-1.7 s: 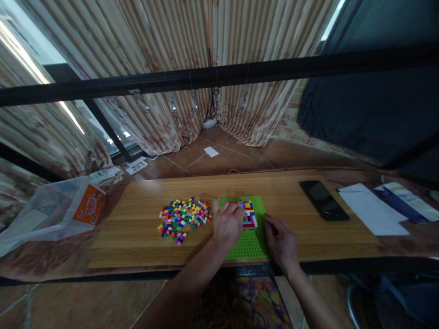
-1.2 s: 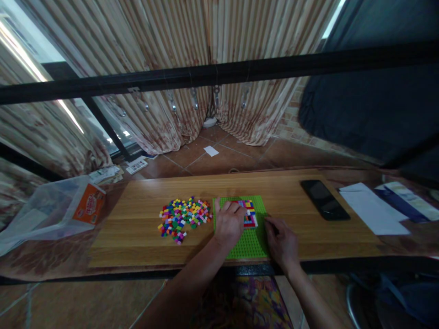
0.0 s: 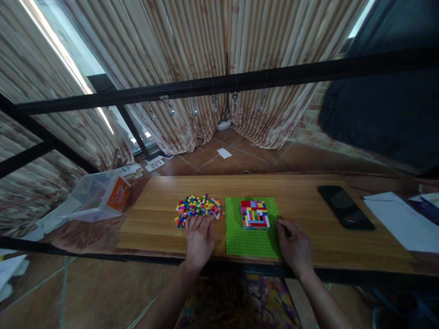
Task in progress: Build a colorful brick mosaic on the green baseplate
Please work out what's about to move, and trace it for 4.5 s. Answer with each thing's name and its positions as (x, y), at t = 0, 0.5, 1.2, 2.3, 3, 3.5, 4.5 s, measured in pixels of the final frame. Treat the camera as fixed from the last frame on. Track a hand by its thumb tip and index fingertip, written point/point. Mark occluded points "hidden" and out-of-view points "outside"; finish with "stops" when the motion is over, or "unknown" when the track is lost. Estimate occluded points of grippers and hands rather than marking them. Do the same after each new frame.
left hand: (211, 225)/(216, 219) (197, 231)/(199, 228) (244, 217)/(249, 217) (259, 215)/(259, 218) (255, 219)/(258, 217) (192, 239)/(192, 237) (173, 226)/(179, 215)

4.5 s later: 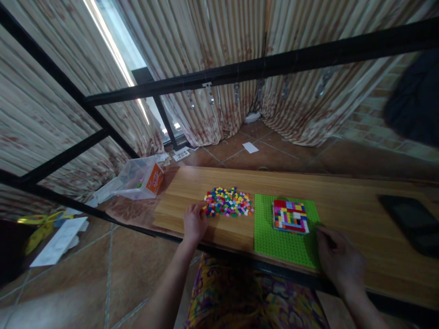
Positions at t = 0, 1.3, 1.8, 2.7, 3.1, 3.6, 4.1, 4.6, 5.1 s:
small magenta brick: (204, 208) (241, 227) hidden hidden hidden hidden hidden hidden hidden
left hand: (201, 213)/(206, 204) (243, 234)/(240, 228) (233, 235)/(232, 235) (227, 222)/(231, 214) (230, 224)/(232, 215) (233, 224)/(234, 219) (230, 223)/(233, 217) stops
right hand: (319, 234)/(316, 230) (243, 231)/(241, 227) (236, 231)/(233, 233) (249, 207)/(245, 204) (242, 211)/(237, 207) (245, 209)/(239, 211) (246, 208)/(240, 210) (246, 210)/(241, 213) (296, 216)/(291, 215)

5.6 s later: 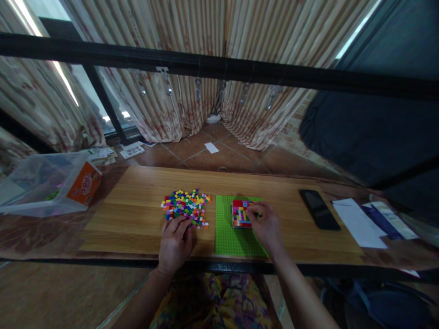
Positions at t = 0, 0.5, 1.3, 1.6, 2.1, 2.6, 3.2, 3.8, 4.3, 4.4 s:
small pink brick: (206, 224) (206, 224) (206, 224) (206, 224) (206, 224) (206, 225) (205, 228) (250, 214) (245, 212) (246, 212)
right hand: (249, 210)/(247, 212) (252, 210)/(252, 207) (252, 209)/(249, 208) (250, 208)/(249, 207) (250, 209)/(249, 208) (210, 232)/(206, 232) (209, 230)/(204, 232) (253, 216)/(248, 214) (249, 214)/(245, 215) (249, 213)/(246, 215)

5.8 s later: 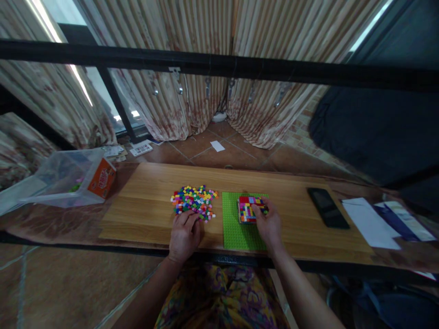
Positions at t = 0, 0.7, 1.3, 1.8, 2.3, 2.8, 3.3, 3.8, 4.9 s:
small white brick: (214, 215) (214, 215) (214, 215) (214, 215) (214, 215) (214, 215) (214, 215) (214, 215) (253, 210)
right hand: (255, 204)/(260, 197) (207, 223)/(204, 224) (228, 220)/(222, 221) (253, 207)/(249, 207) (257, 206)/(256, 202) (254, 203)/(257, 197) (254, 203)/(255, 197) (222, 218)/(217, 216) (256, 212)/(251, 209)

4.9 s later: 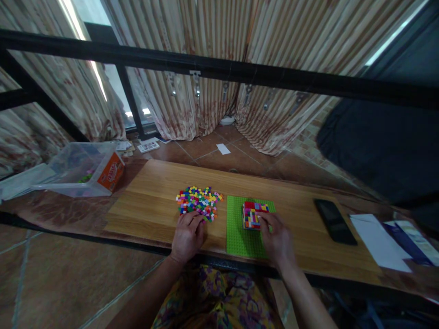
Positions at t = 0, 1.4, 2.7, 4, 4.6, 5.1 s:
small white brick: hidden hidden hidden hidden (224, 207) (253, 223)
left hand: (202, 223)/(205, 218) (202, 223)/(206, 219) (202, 223)/(205, 218) (178, 215)/(181, 210) stops
right hand: (262, 219)/(256, 216) (260, 212)/(261, 207) (254, 189)/(253, 185) (212, 205)/(210, 206) (226, 208)/(222, 206) (257, 228)/(250, 224)

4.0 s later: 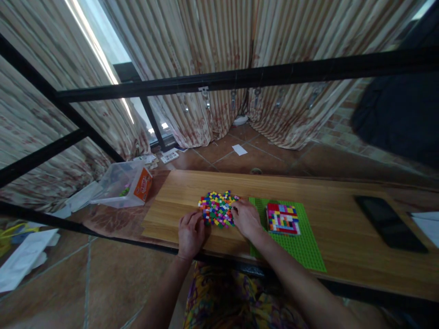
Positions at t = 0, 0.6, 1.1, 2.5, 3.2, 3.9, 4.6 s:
small white brick: hidden (245, 211) (279, 226) (279, 213) (279, 212) hidden hidden
small orange brick: hidden hidden hidden hidden hidden (240, 221) (247, 227)
right hand: (233, 209)/(231, 210) (247, 212)/(243, 211) (284, 232)/(276, 228) (282, 216)/(279, 209) (283, 215)/(279, 210) (245, 226)/(239, 224) (246, 225)/(244, 224)

